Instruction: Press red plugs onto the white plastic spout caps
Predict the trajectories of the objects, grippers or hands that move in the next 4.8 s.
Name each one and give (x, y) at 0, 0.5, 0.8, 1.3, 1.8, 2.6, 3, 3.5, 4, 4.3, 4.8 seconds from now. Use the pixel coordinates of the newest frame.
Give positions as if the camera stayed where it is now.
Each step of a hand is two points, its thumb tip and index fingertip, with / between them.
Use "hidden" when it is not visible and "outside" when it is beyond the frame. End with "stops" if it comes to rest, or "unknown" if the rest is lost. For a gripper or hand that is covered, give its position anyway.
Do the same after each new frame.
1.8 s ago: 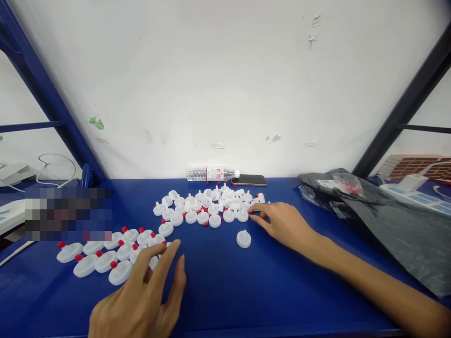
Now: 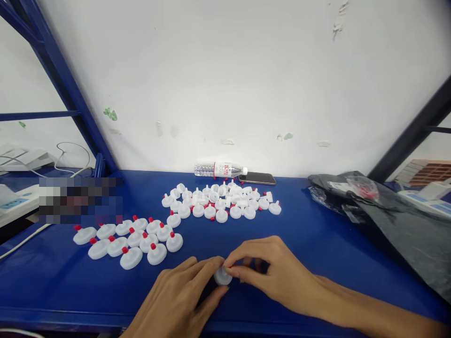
white plastic spout cap: (223, 275) (230, 281) (215, 267) (186, 250) stops
white plastic spout cap: (275, 208) (275, 208) (274, 213) (273, 220) (260, 235) (226, 263) (226, 270) (227, 273) (232, 265) (237, 251) (236, 249)
small red plug: hidden (232, 270) (212, 258) (183, 242) stops
small red plug: hidden hidden hidden hidden hidden (264, 208) (258, 219) (248, 236) (233, 259) (237, 243) (237, 242)
left hand: (222, 284)/(227, 265) (210, 287)/(230, 266) (199, 270)/(213, 256) (185, 247)/(186, 233) (235, 284)/(254, 262) (204, 282)/(235, 265) (208, 288)/(235, 272) (215, 287)/(241, 270) (213, 285)/(234, 270) (208, 285)/(227, 274) (209, 287)/(227, 276)
right hand: (228, 272)/(222, 272) (226, 280)/(222, 272) (263, 201)/(265, 208) (269, 213)/(274, 220) (277, 202)/(278, 201) (265, 204)/(262, 210) (245, 236)/(249, 232) (232, 275)/(232, 268) (228, 264)/(229, 263) (231, 253)/(229, 247) (252, 207)/(251, 208)

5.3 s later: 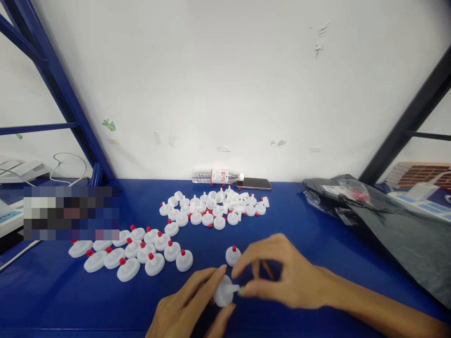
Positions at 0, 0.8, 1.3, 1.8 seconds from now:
small red plug: hidden (254, 210) (227, 274) hidden
left hand: (222, 299)/(224, 272) (225, 296)/(223, 267) (225, 299)/(224, 267) (228, 309)/(224, 271)
right hand: (240, 279)/(234, 272) (256, 215)/(254, 217) (239, 279)/(225, 280) (235, 290)/(225, 288)

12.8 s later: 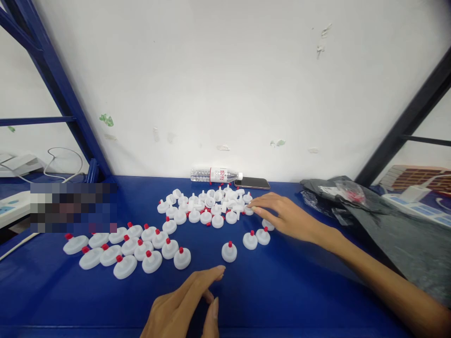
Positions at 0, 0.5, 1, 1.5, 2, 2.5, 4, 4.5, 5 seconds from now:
white plastic spout cap: (249, 209) (245, 217) (217, 288) (219, 288) (220, 290) (223, 298) (273, 215) stops
white plastic spout cap: (247, 198) (247, 198) (247, 198) (247, 198) (247, 198) (247, 198) (247, 198) (241, 192) (185, 214)
small red plug: hidden hidden (258, 207) (258, 207) (271, 179) hidden hidden (276, 208) (276, 208)
right hand: (256, 208)/(248, 209) (267, 217)/(246, 213) (273, 197)/(263, 206) (260, 207)/(258, 210) (278, 187)/(271, 183) (234, 304)/(225, 303) (251, 193)/(251, 190) (245, 182)/(242, 185) (238, 171)/(233, 172)

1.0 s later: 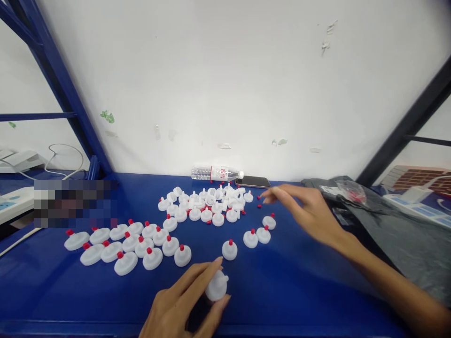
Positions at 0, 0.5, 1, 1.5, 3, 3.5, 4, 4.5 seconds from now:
white plastic spout cap: (216, 285) (219, 286) (220, 288) (222, 296) (273, 214) stops
white plastic spout cap: (248, 197) (248, 197) (248, 197) (248, 197) (248, 197) (242, 191) (185, 212) (193, 214)
small red plug: (259, 206) (258, 206) (272, 178) hidden hidden (277, 207) stops
left hand: (222, 296)/(222, 260) (222, 296)/(224, 261) (223, 298)/(223, 260) (228, 307)/(222, 264) unknown
right hand: (274, 196)/(264, 205) (260, 206)/(259, 209) (279, 186)/(272, 182) (234, 302)/(226, 300) (252, 192)/(252, 189) (246, 181)/(243, 184) (240, 169)/(235, 171) (254, 197)/(254, 195)

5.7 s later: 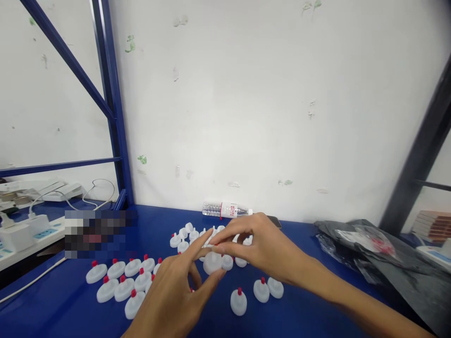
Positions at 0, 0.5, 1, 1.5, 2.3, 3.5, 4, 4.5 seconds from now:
white plastic spout cap: (212, 263) (214, 265) (214, 287) stops
white plastic spout cap: hidden hidden hidden (227, 263) (191, 247) (197, 249) stops
small red plug: hidden hidden hidden hidden (228, 264) (249, 287) (233, 259) (216, 228)
left hand: (219, 266)/(211, 232) (220, 269)/(208, 224) (179, 240)/(182, 235) (184, 244)/(187, 239) (195, 252)/(198, 230) (200, 257)/(201, 239) (203, 259)/(203, 240) (206, 256)/(205, 237)
right hand: (215, 249)/(204, 247) (214, 254)/(208, 255) (214, 290)/(209, 283) (231, 255)/(229, 258) (231, 261)/(232, 260) (252, 284)/(248, 280) (257, 288)/(251, 295) (220, 234)/(215, 232)

